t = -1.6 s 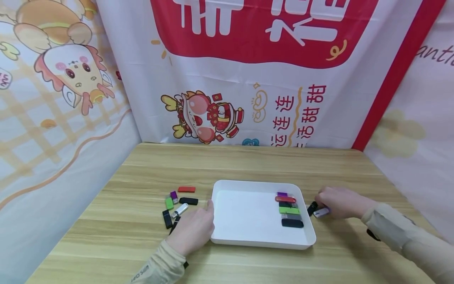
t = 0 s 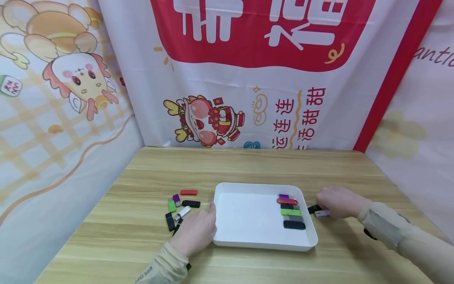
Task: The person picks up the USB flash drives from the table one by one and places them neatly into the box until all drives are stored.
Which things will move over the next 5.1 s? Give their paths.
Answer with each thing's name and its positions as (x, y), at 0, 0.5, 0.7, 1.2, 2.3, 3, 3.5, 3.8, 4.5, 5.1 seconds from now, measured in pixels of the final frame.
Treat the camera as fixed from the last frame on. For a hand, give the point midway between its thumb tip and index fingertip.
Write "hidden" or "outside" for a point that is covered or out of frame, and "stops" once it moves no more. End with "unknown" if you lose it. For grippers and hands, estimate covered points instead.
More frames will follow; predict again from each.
white and lilac USB drive: (322, 213) (322, 213) (322, 214) (323, 214) (320, 204) (314, 202) (302, 210) (296, 215) (293, 224) (295, 230)
right hand: (321, 211) (322, 211) (322, 212) (323, 213) (321, 208) (311, 207) (300, 214) (297, 219) (295, 228) (295, 233)

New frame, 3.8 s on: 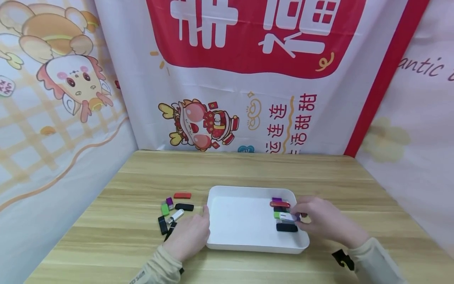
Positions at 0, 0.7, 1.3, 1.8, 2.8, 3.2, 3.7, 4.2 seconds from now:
white and lilac USB drive: (289, 217) (286, 226) (287, 232) stops
right hand: (289, 221) (287, 229) (288, 234) (289, 234) (286, 234) (301, 199) (304, 208) (302, 212)

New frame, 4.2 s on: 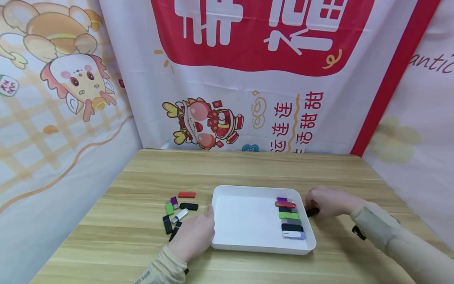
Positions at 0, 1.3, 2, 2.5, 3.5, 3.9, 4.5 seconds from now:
rounded black USB drive: (312, 212) (312, 215) (313, 204) (326, 202) (309, 202) (300, 212) (295, 221)
right hand: (308, 213) (312, 216) (313, 209) (325, 208) (306, 208) (298, 219) (293, 226)

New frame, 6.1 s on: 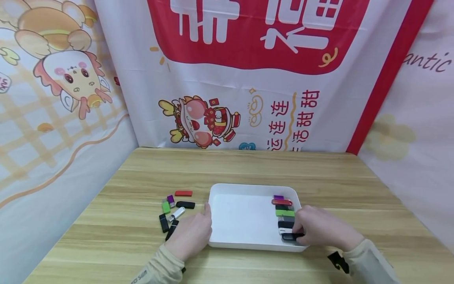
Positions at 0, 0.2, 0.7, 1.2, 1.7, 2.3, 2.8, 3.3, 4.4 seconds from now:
left hand: (206, 214) (205, 214) (205, 213) (205, 213) (205, 214) (205, 214) (207, 214) (201, 214) (174, 184)
right hand: (291, 239) (290, 239) (290, 239) (289, 219) (293, 214) (295, 213) stops

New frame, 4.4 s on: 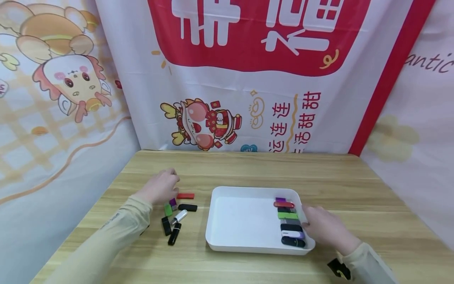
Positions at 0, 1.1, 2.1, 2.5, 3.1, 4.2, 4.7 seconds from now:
rectangular red USB drive: (186, 196) (186, 196) (188, 196) (191, 187) (208, 177) (227, 196) (226, 197)
left hand: (175, 186) (179, 195) (182, 199) (185, 192) (201, 183) (220, 198) (217, 198)

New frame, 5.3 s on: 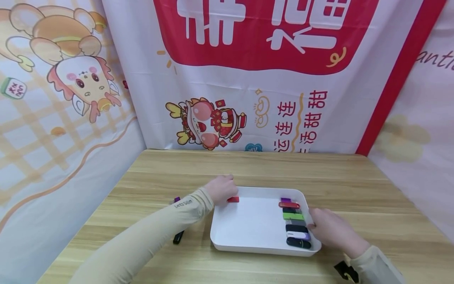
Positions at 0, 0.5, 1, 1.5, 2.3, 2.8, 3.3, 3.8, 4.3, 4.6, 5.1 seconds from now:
left hand: (224, 197) (225, 194) (202, 188) (190, 199) (179, 206) (179, 209) (184, 208) stops

